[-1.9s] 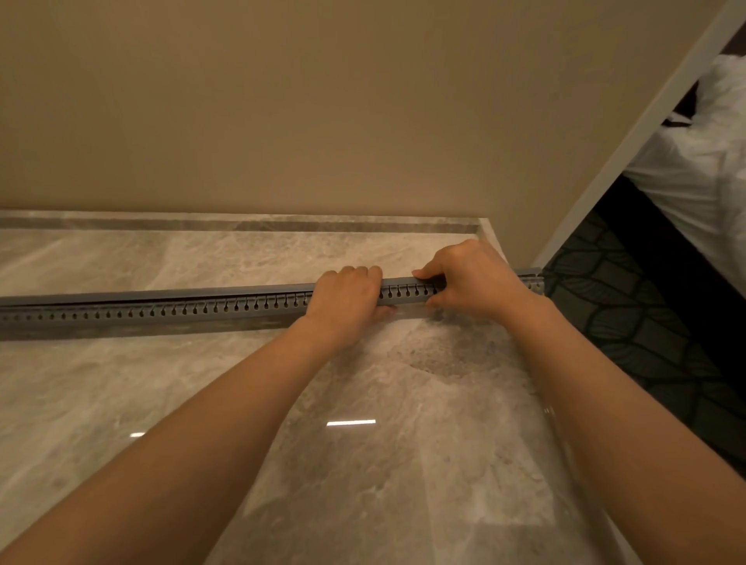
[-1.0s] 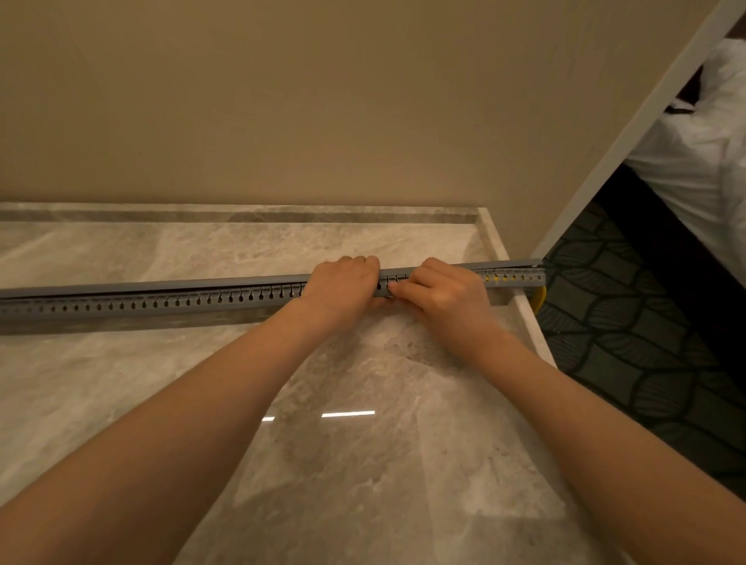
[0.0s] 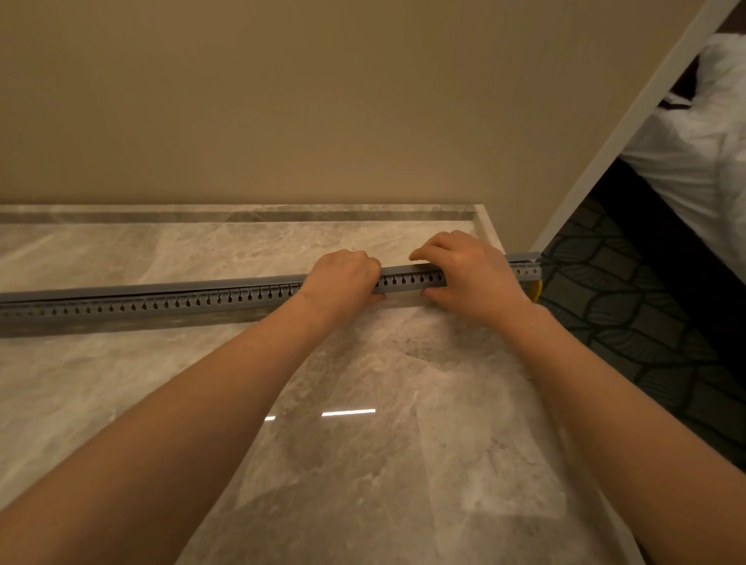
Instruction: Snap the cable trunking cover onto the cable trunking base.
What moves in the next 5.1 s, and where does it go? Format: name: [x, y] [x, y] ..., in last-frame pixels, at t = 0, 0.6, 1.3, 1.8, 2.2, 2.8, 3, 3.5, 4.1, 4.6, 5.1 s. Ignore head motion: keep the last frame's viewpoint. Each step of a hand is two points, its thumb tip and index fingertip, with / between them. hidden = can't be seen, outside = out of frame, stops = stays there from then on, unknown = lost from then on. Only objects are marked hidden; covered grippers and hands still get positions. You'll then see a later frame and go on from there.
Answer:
gray slotted cable trunking with cover: [231, 294] [226, 293] [212, 296] [212, 297] [215, 297] [227, 296] [235, 293] [248, 293] [264, 288] [276, 289] [276, 289]
left hand: [386, 281]/[367, 267] [375, 288]/[364, 270] [324, 276]/[336, 271] [327, 276]/[339, 275] [327, 277]/[336, 276] [330, 276]/[337, 275] [340, 277]/[343, 275] [451, 271]/[448, 257] [455, 271]/[441, 258] [460, 273]/[443, 260] [453, 271]/[440, 264]
right hand: [424, 287]/[415, 256] [418, 277]/[413, 254] [420, 280]/[416, 257] [421, 280]/[417, 257] [460, 280]/[443, 255] [482, 275]/[482, 261] [482, 277]/[482, 260] [482, 270]/[481, 259] [514, 284]/[497, 249] [523, 280]/[520, 254] [520, 281]/[521, 258]

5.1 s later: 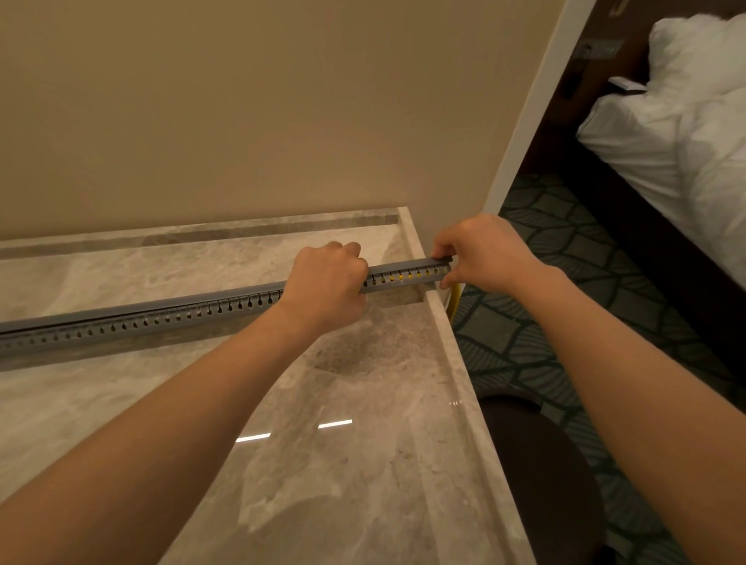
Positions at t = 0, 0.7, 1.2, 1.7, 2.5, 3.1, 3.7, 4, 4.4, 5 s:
left hand: [362, 277]/[351, 271] [389, 268]/[379, 263] [391, 269]/[380, 266] [392, 272]/[382, 267] [392, 272]/[380, 268] [391, 269]/[378, 270] [400, 270]/[382, 267] [399, 274]/[387, 269] [391, 292]/[381, 285] [421, 271]/[448, 306]
right hand: [434, 281]/[435, 257] [431, 275]/[424, 257] [428, 277]/[425, 258] [431, 279]/[427, 260] [426, 256]/[424, 258] [430, 266]/[434, 261] [490, 226]/[490, 274] [438, 241]/[446, 292] [433, 252]/[446, 281] [454, 254]/[453, 277]

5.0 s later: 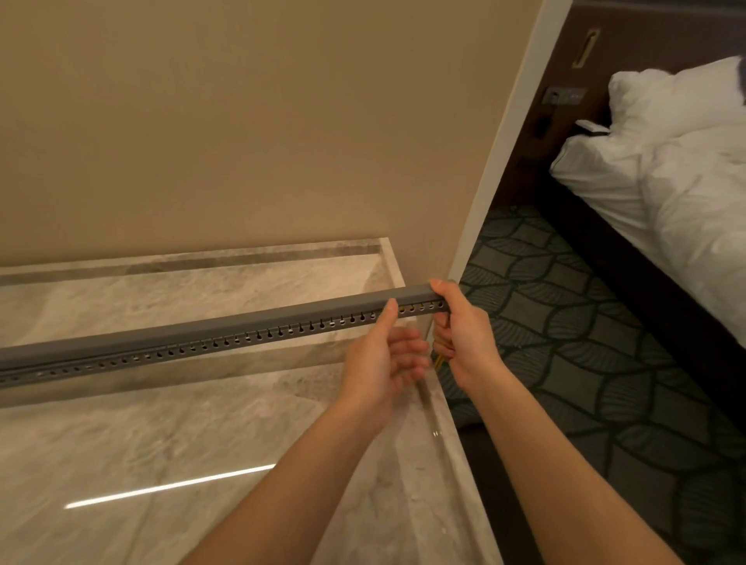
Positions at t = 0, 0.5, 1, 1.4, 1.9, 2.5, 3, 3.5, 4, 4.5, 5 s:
gray slotted cable trunking with cover: [152, 344] [162, 348] [170, 351] [158, 355] [140, 358] [135, 362] [139, 365] [135, 364] [47, 385] outside outside
left hand: [397, 299]/[424, 332] [405, 296]/[410, 322] [406, 302]/[423, 329] [367, 293]/[394, 325] [361, 307]/[377, 342] [353, 310]/[361, 338] [351, 315]/[358, 347] [351, 313]/[371, 342] [236, 332]/[242, 341] [82, 369]/[123, 376] outside
right hand: [430, 283]/[429, 305] [422, 291]/[428, 322] [430, 296]/[440, 332] [427, 294]/[437, 332] [371, 299]/[360, 322] [374, 305]/[376, 325] [452, 293]/[427, 307] [443, 299]/[421, 304] [367, 323]/[363, 346] [110, 385]/[107, 369] outside

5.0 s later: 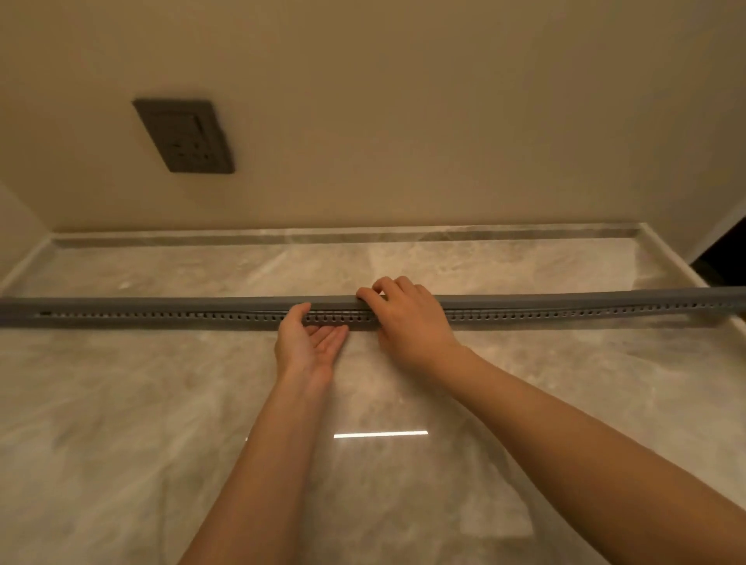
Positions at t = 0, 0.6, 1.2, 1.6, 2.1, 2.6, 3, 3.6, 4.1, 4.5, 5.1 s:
gray slotted cable trunking with cover: [356, 310] [326, 283] [323, 250] [327, 230] [327, 226] [330, 217] [334, 216] [331, 212] [361, 205] [368, 204] [376, 208]
left hand: [318, 303]/[322, 318] [183, 261]/[179, 280] [199, 253]/[196, 260] [203, 232]/[199, 239] [206, 227]/[207, 235] [207, 220]/[209, 231] [261, 219]/[277, 240] [411, 208]/[431, 239] [436, 207]/[458, 226] stops
right hand: [382, 315]/[363, 288] [374, 298]/[355, 277] [375, 260]/[354, 246] [372, 236]/[354, 226] [371, 228]/[354, 220] [365, 218]/[357, 213] [373, 237]/[360, 215] [461, 222]/[459, 217] [523, 184]/[492, 226] [523, 195]/[491, 223] [511, 214]/[498, 231]

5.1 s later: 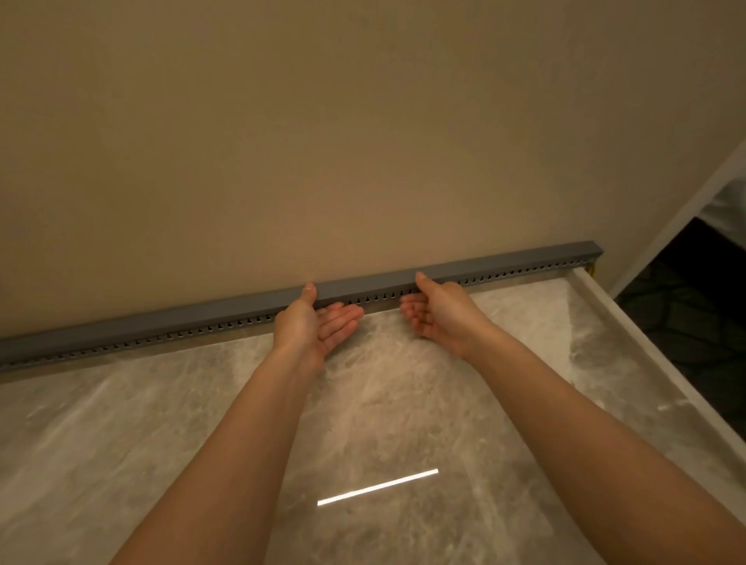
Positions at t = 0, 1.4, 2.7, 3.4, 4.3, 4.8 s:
gray slotted cable trunking with cover: [210, 317] [69, 395] [106, 338] [101, 341] [148, 332] [203, 320]
left hand: [317, 282]/[345, 305] outside outside outside outside outside
right hand: [416, 275]/[401, 302] outside outside outside outside outside

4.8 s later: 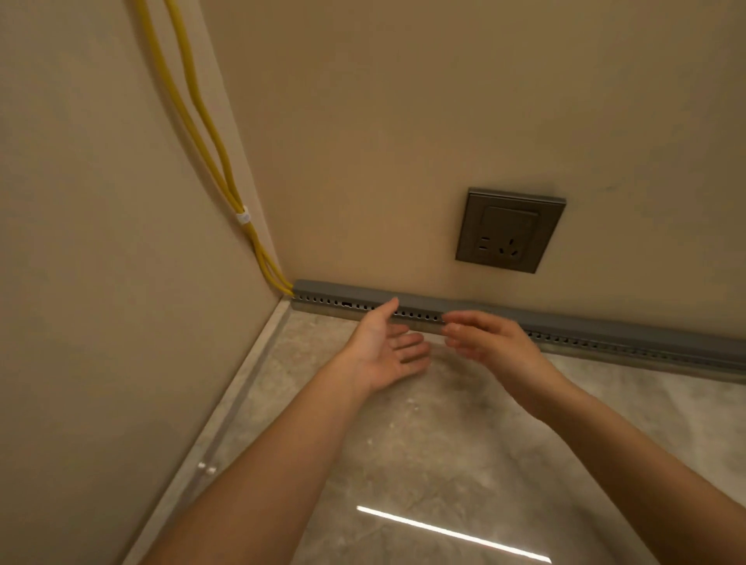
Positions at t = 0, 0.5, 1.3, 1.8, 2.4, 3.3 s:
gray slotted cable trunking with cover: [629, 340] [629, 340] [629, 340] [629, 340] [629, 340] [721, 356]
left hand: [405, 302]/[413, 330] [457, 315]/[441, 315] [484, 296]/[455, 316] [673, 306]/[613, 336] outside outside
right hand: [448, 329]/[437, 322] [515, 278]/[488, 313] [636, 309]/[587, 347] outside outside outside

